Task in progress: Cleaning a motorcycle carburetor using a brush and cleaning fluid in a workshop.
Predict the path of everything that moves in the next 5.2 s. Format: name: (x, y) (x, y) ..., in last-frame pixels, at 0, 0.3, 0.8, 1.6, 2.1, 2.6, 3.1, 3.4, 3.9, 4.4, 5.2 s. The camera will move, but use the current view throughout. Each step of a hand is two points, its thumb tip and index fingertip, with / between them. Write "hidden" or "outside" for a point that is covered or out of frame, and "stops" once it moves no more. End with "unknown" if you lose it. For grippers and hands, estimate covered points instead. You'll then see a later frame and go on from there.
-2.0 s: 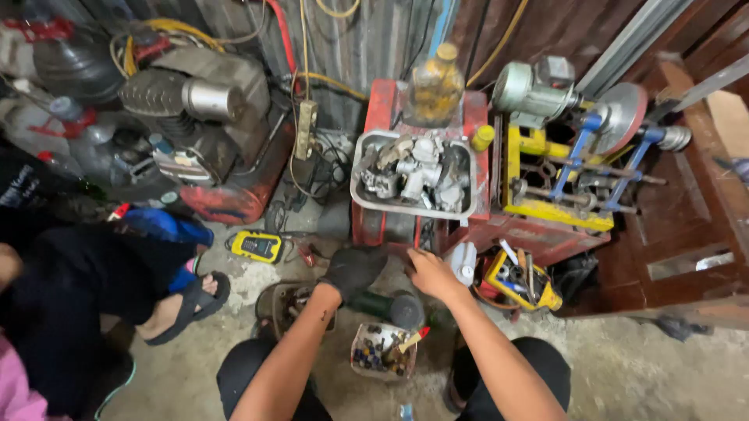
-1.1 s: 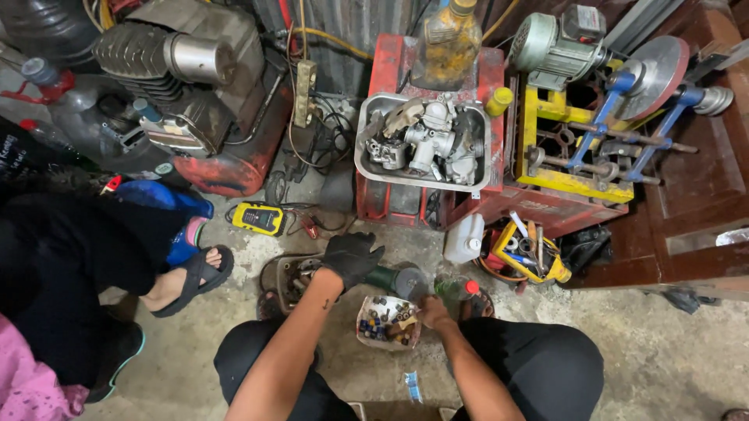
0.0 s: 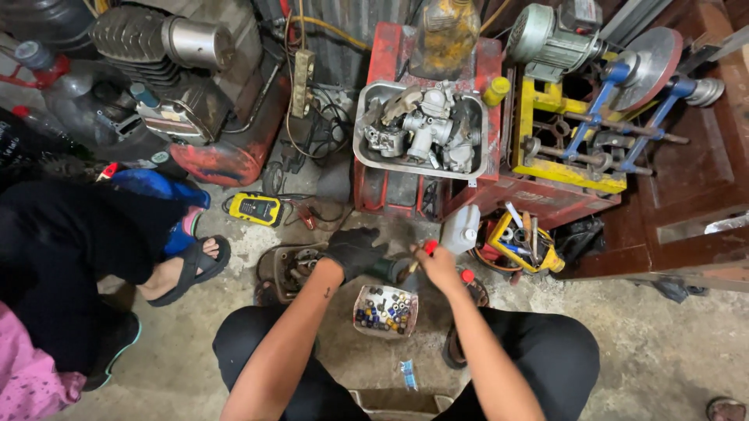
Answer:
wooden paintbrush with red tip: (418, 261) (427, 237) (462, 208) (465, 211) (463, 210) (462, 212) (447, 204) (446, 195) (452, 185) (437, 203) (437, 204)
round notched metal plate: (400, 105) (400, 105) (400, 105) (406, 100) (391, 90) (344, 112) (359, 177) (362, 177) (366, 185) (374, 192) (378, 193)
left hand: (386, 244)/(378, 232) (432, 264)/(416, 224) (390, 213)/(395, 226) (406, 122)/(405, 95) (378, 105)/(379, 107) (337, 104)/(339, 110) (347, 162)/(358, 164) (349, 159)/(363, 164) (339, 163)/(366, 165) (349, 174)/(372, 172) (353, 186)/(356, 174)
right hand: (413, 251)/(417, 262) (423, 229)/(417, 227) (476, 198)/(470, 195) (456, 210)/(456, 205) (453, 208)/(455, 205) (453, 208)/(454, 206) (448, 203)/(446, 200) (458, 192)/(450, 188) (475, 187)/(464, 179) (437, 203)/(433, 195) (432, 209)/(428, 201)

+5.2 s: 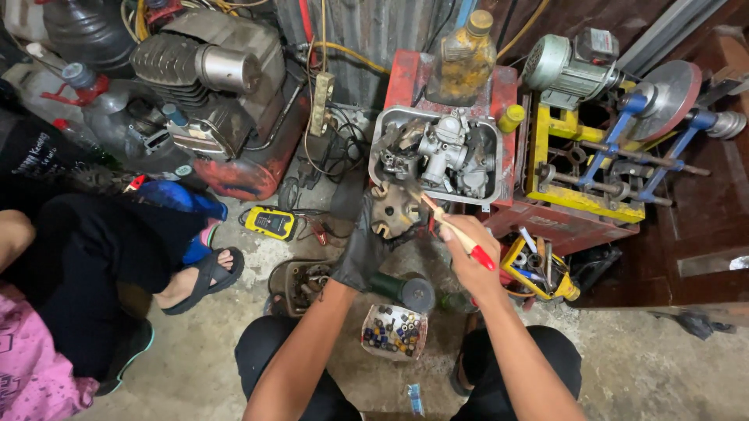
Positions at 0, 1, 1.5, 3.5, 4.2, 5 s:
wooden paintbrush with red tip: (451, 226) (519, 164) (505, 165) (470, 283) (468, 335) (487, 245)
round notched metal plate: (392, 210) (372, 214) (372, 213) (372, 217) (372, 216) (403, 162)
green plastic bottle with red cap: (454, 302) (454, 302) (454, 302) (454, 302) (428, 289) (538, 215)
left hand: (368, 203)/(371, 191) (347, 199)/(369, 185) (351, 194)/(378, 188) (347, 202)/(362, 208) (365, 199)/(380, 197) (396, 147)/(391, 143)
right hand: (445, 229)/(442, 221) (519, 176)/(520, 154) (492, 184)/(514, 159) (454, 298)/(459, 297) (440, 277)/(447, 300) (565, 227)/(518, 228)

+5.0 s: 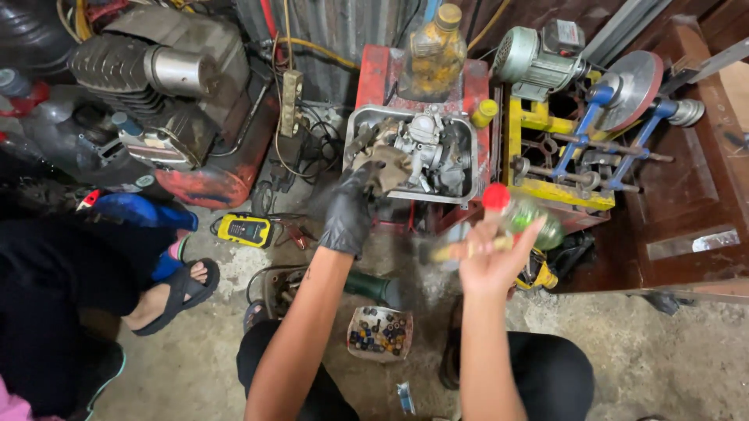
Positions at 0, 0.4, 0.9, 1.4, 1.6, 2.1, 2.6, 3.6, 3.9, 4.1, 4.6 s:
wooden paintbrush with red tip: (474, 248) (471, 172) (463, 171) (463, 169) (462, 170) (459, 172) (459, 172) (548, 310) (509, 325) (477, 314) (463, 318)
round notched metal plate: (384, 167) (401, 147) (404, 150) (411, 158) (412, 165) (405, 162) (393, 142) (369, 153) stops
green plastic bottle with red cap: (523, 216) (514, 121) (493, 111) (494, 104) (490, 105) (484, 101) (481, 98) (494, 237) (457, 292) (441, 296) (433, 295)
left hand: (376, 153)/(371, 148) (388, 134)/(377, 133) (399, 155)/(389, 138) (410, 181)/(410, 158) (411, 190)/(413, 166) (414, 178)/(410, 159) (409, 165)/(404, 151) (360, 155)/(361, 151) (358, 153)/(361, 152) (359, 148)/(362, 148) (357, 135)/(361, 137)
right hand: (550, 226)/(504, 230) (522, 120)/(493, 141) (489, 112)/(477, 143) (478, 107)/(476, 138) (473, 110)/(475, 137) (461, 109)/(468, 137) (460, 112)/(466, 136) (510, 228)/(493, 247) (460, 274)/(473, 289) (441, 277)/(448, 303) (437, 281)/(440, 301)

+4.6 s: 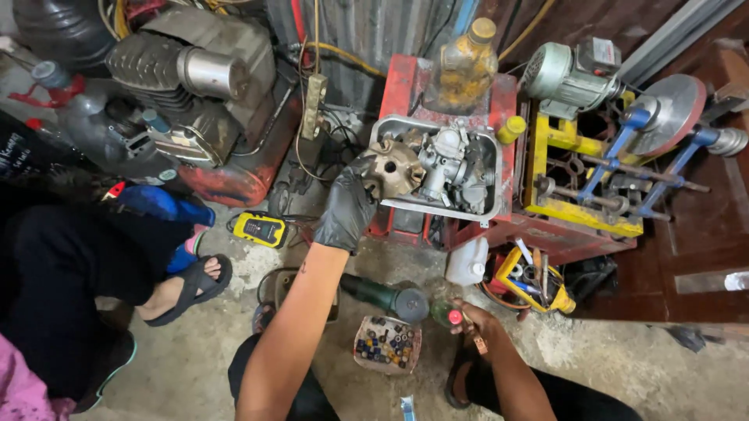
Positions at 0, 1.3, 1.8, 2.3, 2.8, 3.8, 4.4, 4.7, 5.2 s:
wooden paintbrush with red tip: (474, 334) (483, 333) (521, 321) (544, 221) (469, 185) (467, 199) (454, 211) (467, 202) (453, 209)
left hand: (382, 145)/(385, 146) (377, 160)/(384, 147) (385, 166)/(387, 152) (392, 177)/(383, 155) (393, 188)/(382, 157) (378, 160)/(364, 145) (391, 169)/(375, 148) (395, 174)/(377, 150) (389, 192)/(382, 161)
right hand: (449, 294)/(451, 315) (475, 294)/(468, 317) (498, 280)/(498, 299) (582, 196)/(547, 210) (473, 189)/(475, 180) (461, 208)/(461, 199) (455, 207)/(456, 202) (465, 199)/(465, 198) (449, 208)/(450, 202)

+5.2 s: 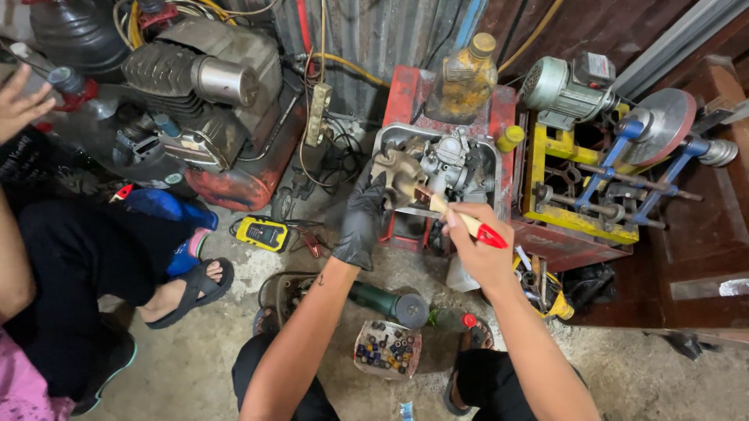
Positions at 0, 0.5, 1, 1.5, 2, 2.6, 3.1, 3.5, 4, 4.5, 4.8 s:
wooden paintbrush with red tip: (454, 214) (461, 202) (479, 197) (467, 206) (459, 207) (473, 201) (454, 207) (453, 207) (460, 211) (459, 215) (463, 208)
round notched metal plate: (396, 177) (399, 182) (405, 186) (403, 188) (398, 194) (400, 191) (403, 191) stops
left hand: (392, 199)/(385, 168) (398, 186)/(393, 162) (402, 188)/(397, 165) (403, 188)/(398, 166) (396, 194)/(390, 174) (397, 194)/(392, 176) (391, 190)/(382, 171) (395, 199)/(387, 171) stops
right hand: (451, 213)/(452, 208) (466, 203)/(467, 198) (478, 197)/(478, 192) (471, 203)/(471, 198) (463, 207)/(463, 202) (466, 210)/(468, 200) (448, 224)/(443, 213) (453, 225)/(442, 215) (457, 226)/(449, 216) stops

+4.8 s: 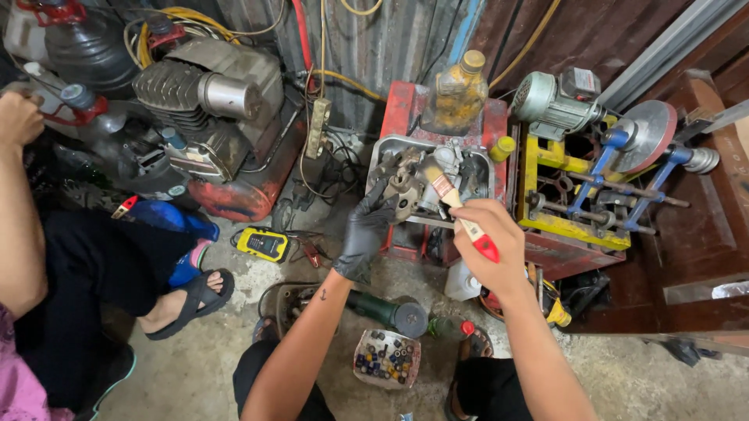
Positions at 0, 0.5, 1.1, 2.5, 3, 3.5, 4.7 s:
wooden paintbrush with red tip: (459, 209) (455, 214) (481, 204) (462, 211) (455, 216) (459, 220) (438, 215)
round notched metal plate: (404, 193) (404, 193) (393, 196) stops
left hand: (394, 203)/(386, 178) (393, 202)/(382, 177) (386, 195)/(377, 172) (382, 190)/(377, 180) (374, 179)/(367, 173) (378, 183)/(370, 173) (387, 197)/(372, 171)
right hand: (457, 226)/(449, 216) (455, 228)/(448, 218) (484, 203)/(483, 200) (465, 211)/(464, 207) (454, 223)/(451, 216) (457, 217)/(454, 210) (436, 236)/(430, 222)

